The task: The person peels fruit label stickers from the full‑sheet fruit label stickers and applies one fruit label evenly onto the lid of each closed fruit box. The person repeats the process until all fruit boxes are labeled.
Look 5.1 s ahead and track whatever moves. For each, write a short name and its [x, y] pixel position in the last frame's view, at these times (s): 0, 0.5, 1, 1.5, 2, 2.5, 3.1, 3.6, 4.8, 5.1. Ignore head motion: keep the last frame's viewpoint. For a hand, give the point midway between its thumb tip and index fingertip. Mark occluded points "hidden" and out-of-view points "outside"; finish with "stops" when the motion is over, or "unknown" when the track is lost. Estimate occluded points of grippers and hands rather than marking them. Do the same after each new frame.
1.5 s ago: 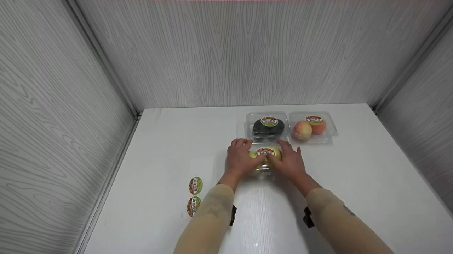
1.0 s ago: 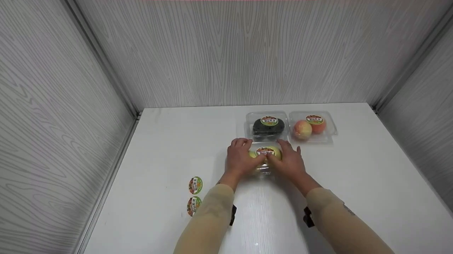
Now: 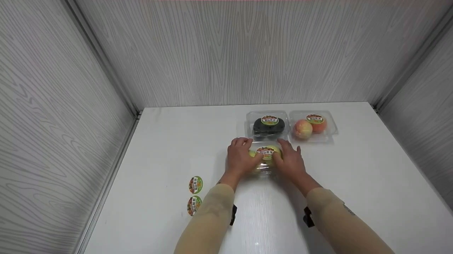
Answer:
clear plastic box of yellow pears: [264, 155] [264, 155] [264, 155] [263, 157] [263, 157] [261, 158] [257, 158] [249, 157] [233, 155] [230, 155]
oval fruit label sticker: [266, 152] [266, 152] [266, 152] [266, 152] [266, 152] [264, 153] [259, 153] [252, 152] [236, 150] [232, 149]
left hand: [253, 143] [254, 139] [250, 150] [249, 156] [249, 157] [247, 157] [242, 157] [234, 155] [218, 154] [215, 154]
right hand: [274, 142] [273, 141] [273, 151] [275, 157] [275, 157] unknown

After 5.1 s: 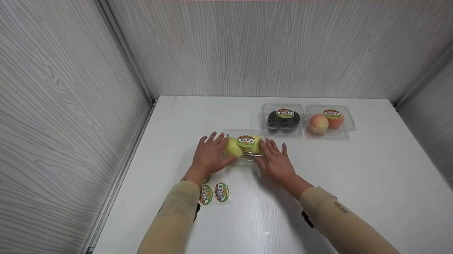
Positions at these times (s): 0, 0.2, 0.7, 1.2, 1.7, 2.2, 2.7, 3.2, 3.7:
clear plastic box of yellow pears: [243, 146] [242, 145] [239, 142] [236, 138] [235, 135] [236, 131] [236, 127] [236, 124] [235, 121]
oval fruit label sticker: [246, 140] [245, 140] [241, 137] [239, 133] [238, 129] [238, 125] [238, 122] [237, 119] [237, 116]
right hand: [255, 146] [253, 145] [250, 142] [247, 137] [246, 133] [246, 129] [246, 126] [245, 122] [245, 120]

